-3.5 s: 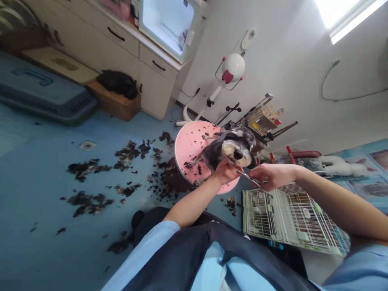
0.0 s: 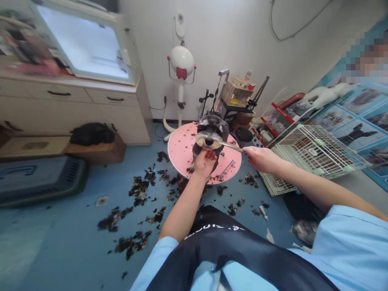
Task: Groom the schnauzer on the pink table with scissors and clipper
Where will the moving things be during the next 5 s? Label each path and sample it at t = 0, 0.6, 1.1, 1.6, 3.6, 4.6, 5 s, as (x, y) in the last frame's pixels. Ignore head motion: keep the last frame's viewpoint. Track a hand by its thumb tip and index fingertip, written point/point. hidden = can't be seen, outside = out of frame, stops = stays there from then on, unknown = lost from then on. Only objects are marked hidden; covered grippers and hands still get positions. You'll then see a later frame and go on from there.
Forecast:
silver grooming scissors: (235, 148) (229, 141) (229, 135) (222, 131) (223, 182) (229, 163) (230, 165)
right hand: (250, 158)/(242, 154) (247, 145)/(241, 143) (248, 133)/(242, 135) (234, 121)/(232, 122) (240, 195)/(222, 194) (251, 167)/(230, 175) (249, 172)/(231, 176)

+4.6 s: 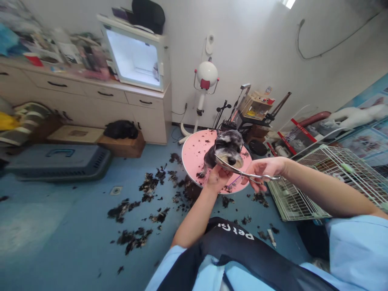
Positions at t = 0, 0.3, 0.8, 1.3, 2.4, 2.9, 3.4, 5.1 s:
silver grooming scissors: (244, 174) (245, 176) (243, 186) (239, 191) (241, 185) (240, 188) (229, 211) (233, 174)
grey and black schnauzer: (226, 150) (226, 152) (227, 151) hidden (228, 152) (229, 152) hidden (234, 150)
right hand: (268, 182)/(244, 187) (265, 186)/(244, 188) (252, 202)/(240, 195) (244, 206)/(232, 197) (253, 203)/(235, 196) (246, 205)/(234, 196) (236, 221)/(232, 219) (232, 179)/(220, 176)

